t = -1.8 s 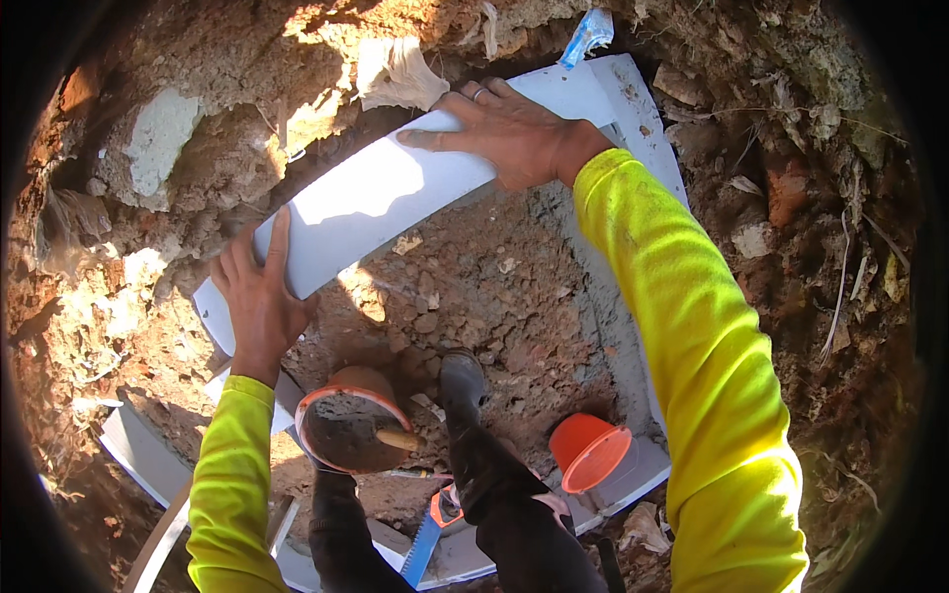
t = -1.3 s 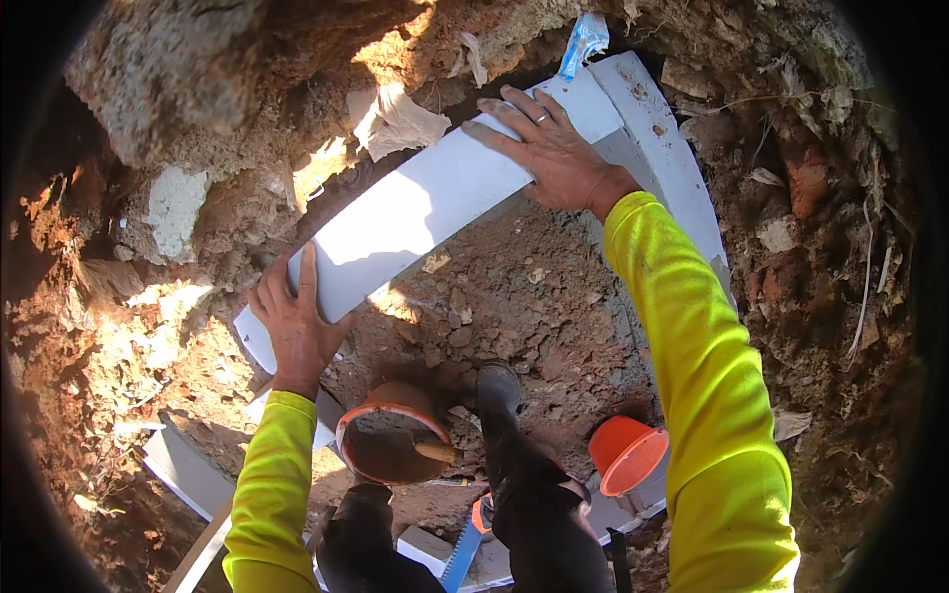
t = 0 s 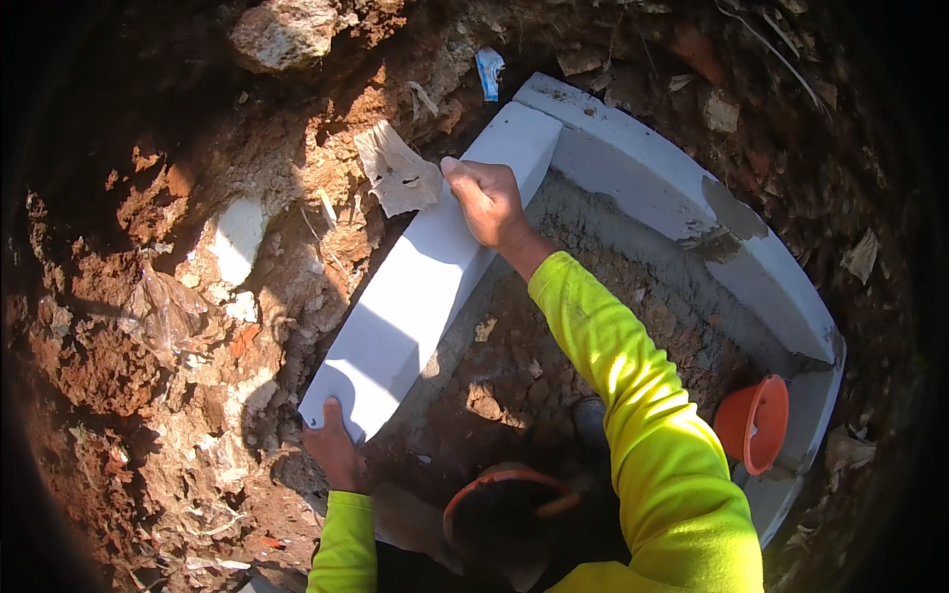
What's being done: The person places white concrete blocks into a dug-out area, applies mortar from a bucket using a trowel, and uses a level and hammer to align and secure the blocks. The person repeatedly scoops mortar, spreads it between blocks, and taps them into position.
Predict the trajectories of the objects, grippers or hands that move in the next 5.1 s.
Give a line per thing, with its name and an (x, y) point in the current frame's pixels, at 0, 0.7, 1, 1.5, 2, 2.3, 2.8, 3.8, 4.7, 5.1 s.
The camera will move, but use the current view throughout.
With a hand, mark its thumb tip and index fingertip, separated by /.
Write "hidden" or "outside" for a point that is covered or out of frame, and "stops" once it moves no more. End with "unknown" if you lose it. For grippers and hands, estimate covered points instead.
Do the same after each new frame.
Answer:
white concrete block: (430, 274) (452, 245) (459, 245) (445, 265) (426, 290) (421, 300) (444, 268) (441, 279) (467, 240) (474, 231)
left hand: (330, 397)/(328, 394) (336, 413)/(326, 407) (339, 411)/(327, 401) (348, 409)/(336, 400) (355, 404)/(334, 396) (344, 392)/(335, 391) (329, 394)/(324, 394) (330, 388)/(329, 391) (441, 338)/(400, 260) (461, 289)/(418, 203)
right hand: (453, 159)/(473, 196) (554, 189)/(556, 184) (567, 181)/(566, 178) (566, 133)/(538, 146) (461, 146)/(472, 177) (401, 202)/(426, 239) (301, 374)/(336, 381) (348, 308)/(378, 334) (539, 299)/(540, 257) (527, 300)/(539, 266)

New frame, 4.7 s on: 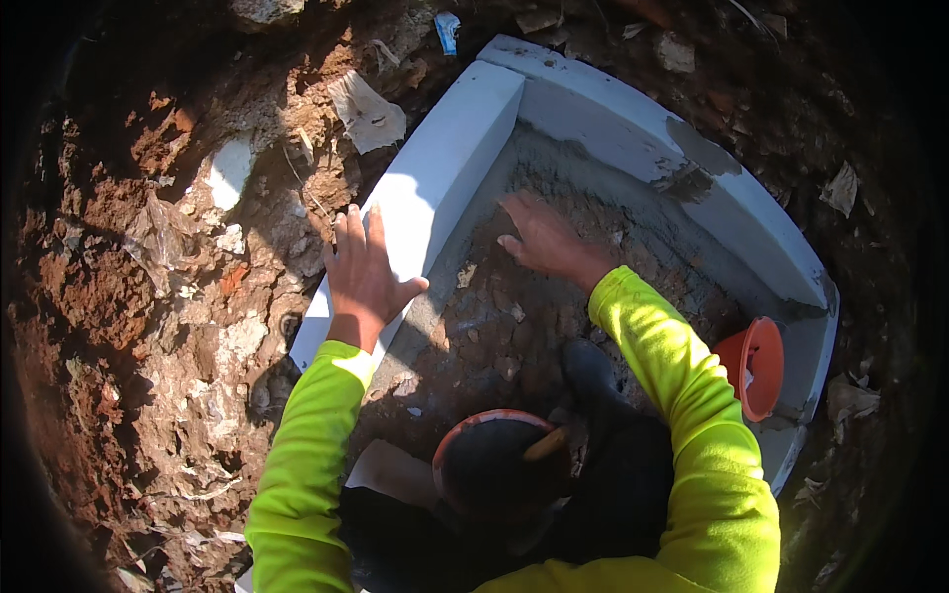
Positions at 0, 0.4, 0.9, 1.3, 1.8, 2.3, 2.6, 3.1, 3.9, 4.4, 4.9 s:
white concrete block: (430, 185) (430, 186) (406, 213) (460, 320) (453, 380) (474, 350) (474, 345) (483, 339) (499, 345) (495, 356) (495, 356)
wooden-handled trowel: (538, 449) (538, 449) (538, 449) (538, 449) (538, 449) (538, 449) (538, 449) (685, 390) (669, 485) (653, 481) (681, 486)
left hand: (413, 281)/(370, 208) (429, 233)/(384, 158) (395, 288)/(353, 222) (399, 428)/(374, 328) (400, 447)/(389, 385) (395, 442)/(390, 366) (383, 440)/(380, 373) (387, 441)/(379, 363) (448, 393)/(460, 354) (646, 449)/(655, 438) (640, 437)/(654, 419)
right hand: (504, 236)/(501, 196) (496, 243)/(506, 212) (463, 171)/(395, 147) (532, 300)/(450, 255) (518, 378)/(469, 342) (740, 462)/(740, 451) (568, 454)/(563, 426) (695, 475)/(700, 452) (662, 519)/(682, 506) (652, 507)/(658, 499) (645, 512)/(656, 505)

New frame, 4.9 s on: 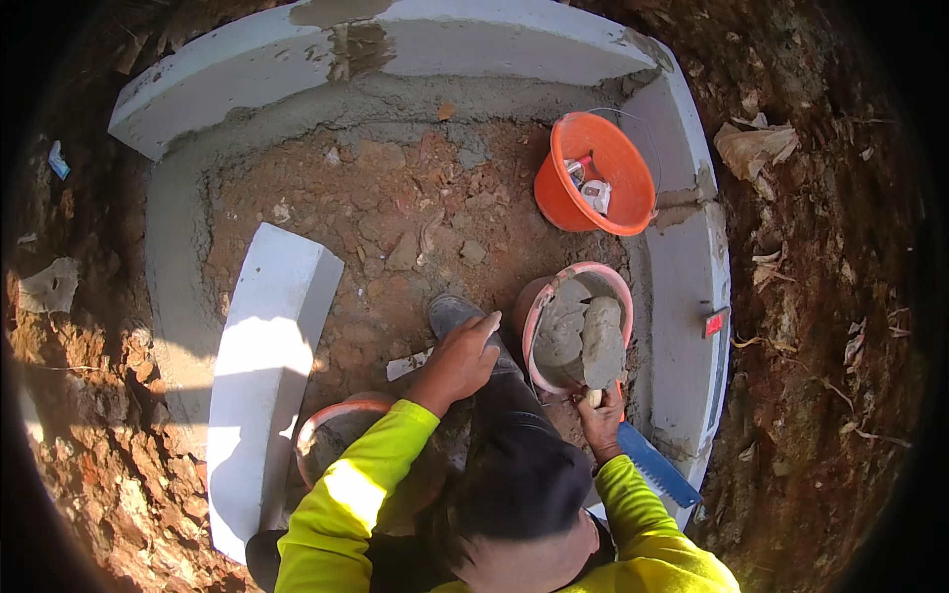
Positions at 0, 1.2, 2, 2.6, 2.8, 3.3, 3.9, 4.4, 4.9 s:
white concrete block: (264, 378) (243, 412) (246, 413) (247, 413) (246, 415) (248, 416) (246, 411) (250, 402) (271, 360)
wooden-handled trowel: (601, 353) (173, 141) (161, 136) (171, 140) (157, 131) (174, 142) (162, 90) (192, 78) (366, 249)
left hand: (489, 347)/(496, 315) (291, 400)/(227, 351) (292, 397)/(231, 353) (291, 399)/(229, 355) (290, 399)/(229, 356) (291, 399)/(231, 355) (290, 398)/(226, 353) (291, 397)/(228, 349) (285, 415)/(219, 364)
right hand: (579, 400)/(587, 385) (208, 162)/(217, 157) (193, 140)/(202, 138) (194, 156)/(204, 148) (185, 151)/(196, 142) (198, 160)/(205, 149) (188, 119)/(200, 119) (225, 116)/(233, 102) (423, 250)/(405, 224)

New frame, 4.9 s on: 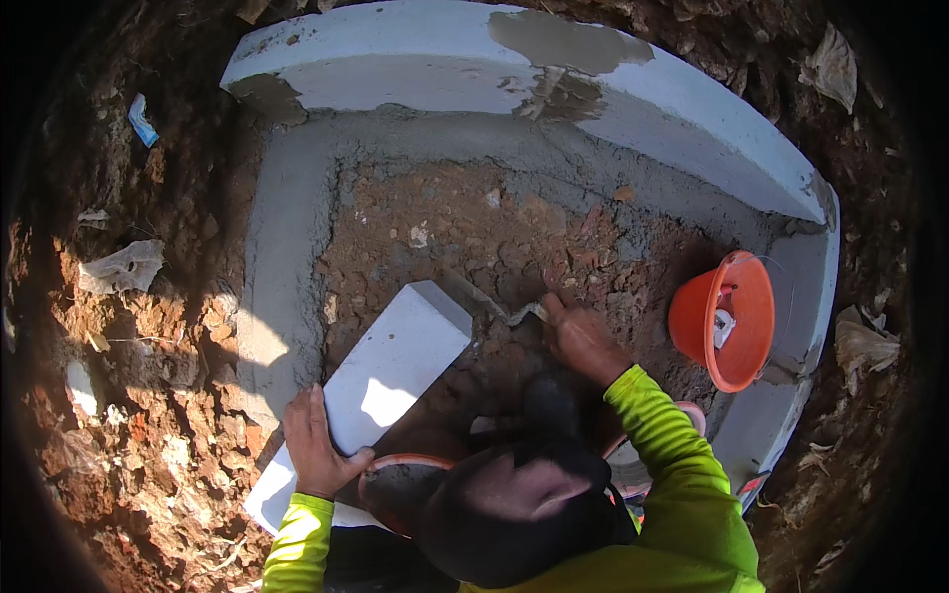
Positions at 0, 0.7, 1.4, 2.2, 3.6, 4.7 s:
wooden-handled trowel: (497, 307) (483, 317) (485, 328) (484, 317) (637, 429) (490, 340)
right hand: (552, 330)/(544, 298) (543, 335)/(535, 311) (554, 345)/(541, 326) (547, 336)/(534, 309) (635, 461)/(631, 441) (554, 333)/(549, 318)

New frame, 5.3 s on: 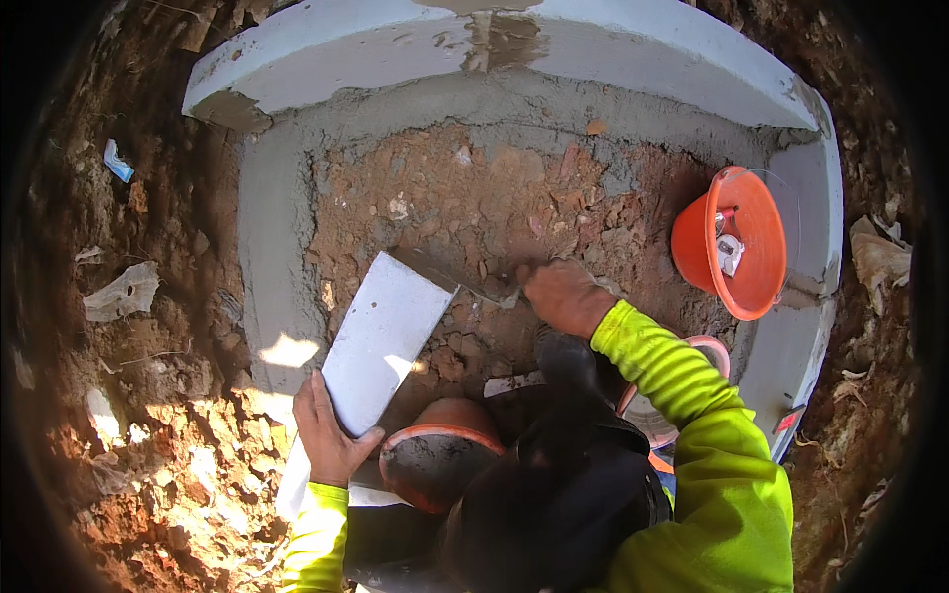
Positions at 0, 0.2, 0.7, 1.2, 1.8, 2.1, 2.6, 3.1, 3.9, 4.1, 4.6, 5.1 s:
white concrete block: (368, 363) (370, 366) (361, 387) (347, 417) (302, 386) (227, 327) (214, 289) (230, 275) (239, 345) (246, 365) (242, 314) (239, 294)
wooden-handled trowel: (474, 291) (637, 358) (650, 492) stops
left hand: (380, 430)/(315, 376) (381, 440)/(317, 382) (354, 489)/(301, 443) (346, 481)/(298, 450) (315, 518)/(249, 483) (280, 481)/(211, 448) (265, 425)/(206, 393) (277, 405)/(219, 371) (236, 469)/(223, 474) (244, 464)/(259, 451) (249, 445)/(265, 433) (238, 429)/(250, 419)
right hand: (548, 294)/(538, 281) (688, 377)/(687, 356) (640, 391)/(642, 350) (404, 395)/(325, 388) (302, 374)/(252, 408) (224, 302)/(189, 356) (214, 238)/(178, 305) (239, 234)/(192, 279) (396, 257)/(391, 214) (445, 295)/(449, 265) (601, 361)/(602, 345) (600, 457)/(606, 451)

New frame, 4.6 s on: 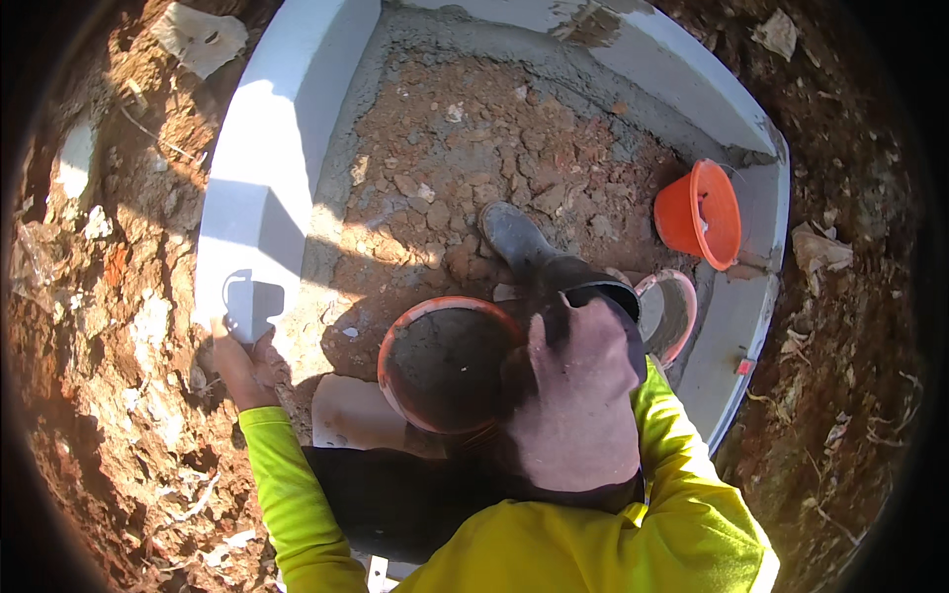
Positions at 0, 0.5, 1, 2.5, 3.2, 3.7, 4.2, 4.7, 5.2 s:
white concrete block: (267, 156) (260, 147) (256, 153) (264, 131) (273, 101) (280, 123) stops
metal try square with red label: (744, 366) (744, 366) (744, 366) (420, 171) (399, 71) (367, 68) (355, 73) (356, 71) (363, 72)
left hand: (213, 317)/(231, 312) (201, 300)/(212, 299) (209, 297)/(221, 298) (394, 120)/(406, 115) (238, 319)/(200, 300) (265, 344)/(190, 303) (270, 336)/(197, 298) stops
right hand: (596, 279)/(594, 270) (564, 406)/(568, 403) (657, 387)/(659, 382) (459, 89)/(467, 65) outside/(400, 5) outside/(377, 4) outside outside/(369, 11) outside/(377, 14)

